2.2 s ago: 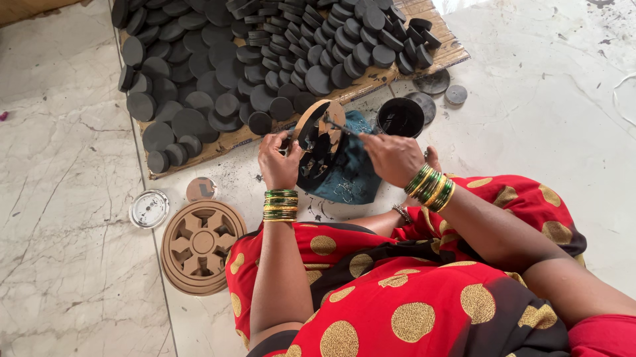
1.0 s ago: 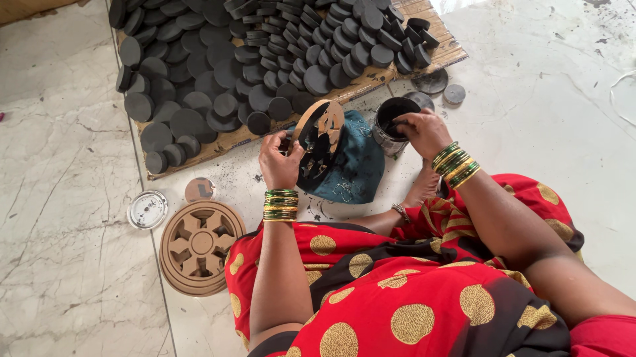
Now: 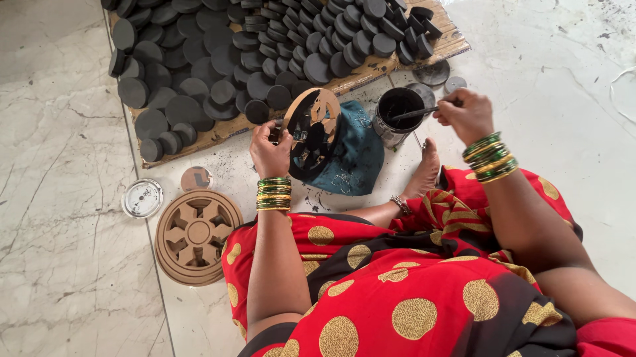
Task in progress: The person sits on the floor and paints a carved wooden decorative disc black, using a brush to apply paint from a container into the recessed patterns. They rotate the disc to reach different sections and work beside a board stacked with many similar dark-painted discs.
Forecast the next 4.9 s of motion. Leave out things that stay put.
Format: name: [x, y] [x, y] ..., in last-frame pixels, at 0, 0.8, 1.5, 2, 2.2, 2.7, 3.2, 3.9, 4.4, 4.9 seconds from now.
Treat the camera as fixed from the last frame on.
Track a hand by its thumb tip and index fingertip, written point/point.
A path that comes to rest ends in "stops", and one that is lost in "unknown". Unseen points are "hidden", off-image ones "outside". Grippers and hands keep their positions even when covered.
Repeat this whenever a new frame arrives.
dark-handled paintbrush: [421, 111] [433, 118] [355, 159] [344, 167] [344, 162] [345, 164] [344, 165] [332, 173] [341, 160] [333, 173]
left hand: [287, 131]/[281, 124] [293, 129]/[286, 122] [295, 128]/[288, 121] [300, 128]/[293, 120] stops
right hand: [441, 103]/[440, 105] [449, 122]/[451, 120] [379, 158]/[376, 155] [356, 171]/[353, 163] [356, 173]/[352, 161] [358, 177]/[350, 164] [368, 181]/[359, 170] [353, 186]/[339, 175] [360, 172]/[353, 163] [358, 192]/[345, 178]

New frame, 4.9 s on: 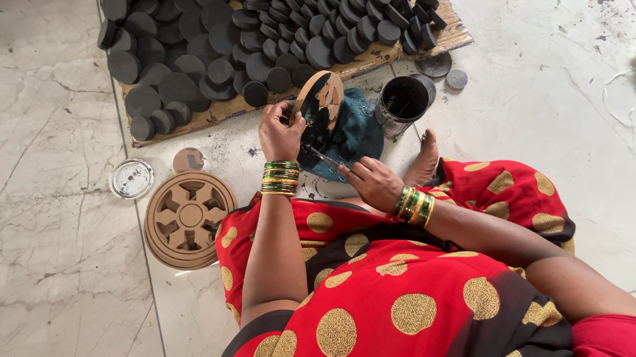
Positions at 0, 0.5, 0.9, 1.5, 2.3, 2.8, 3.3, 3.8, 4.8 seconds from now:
dark-handled paintbrush: [330, 162] [335, 169] [343, 150] [356, 143] [344, 144] [334, 137] [334, 134] [335, 129] [399, 105]
left hand: [301, 114]/[291, 106] [297, 113]/[289, 107] [291, 113]/[284, 106] [289, 115]/[282, 107] [283, 116]/[275, 106] [294, 119]/[287, 106] [300, 118]/[295, 106] [303, 118]/[295, 105] [289, 123]/[282, 110]
right hand: [354, 182]/[342, 167] [360, 186]/[348, 173] [363, 166]/[353, 154] [368, 155]/[364, 147] [365, 157]/[357, 147] [352, 148]/[348, 138] [346, 141]/[345, 136] [353, 146]/[351, 134] [396, 114]/[395, 105]

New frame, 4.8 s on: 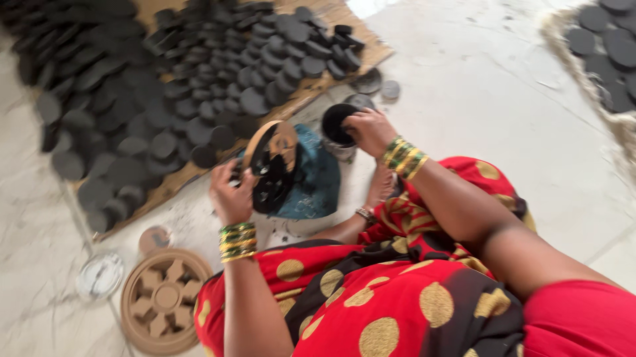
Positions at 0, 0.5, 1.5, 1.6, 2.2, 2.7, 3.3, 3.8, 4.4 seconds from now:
dark-handled paintbrush: [348, 125] [347, 125] [384, 111] [383, 110] [356, 115] [298, 162] [299, 181] [298, 173] [294, 175]
right hand: [348, 133]/[344, 126] [343, 129]/[345, 125] [394, 96]/[393, 100] [397, 96]/[397, 98] [397, 101]/[390, 102] [324, 160]/[317, 157] [321, 191]/[314, 183] [321, 185]/[316, 177] [316, 194]/[310, 184]

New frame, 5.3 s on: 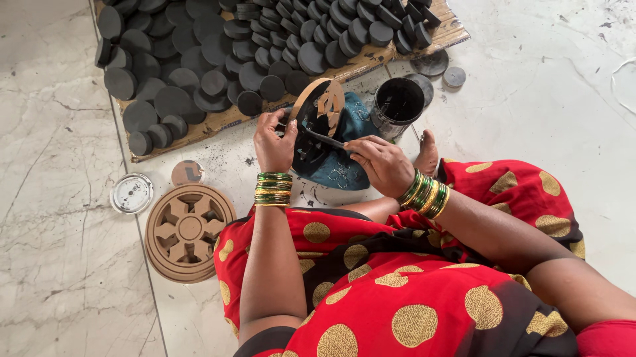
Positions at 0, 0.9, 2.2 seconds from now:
dark-handled paintbrush: [334, 143] [348, 128] [352, 120]
right hand: [354, 157]/[351, 147] [363, 146]/[361, 135] [366, 129]/[366, 123]

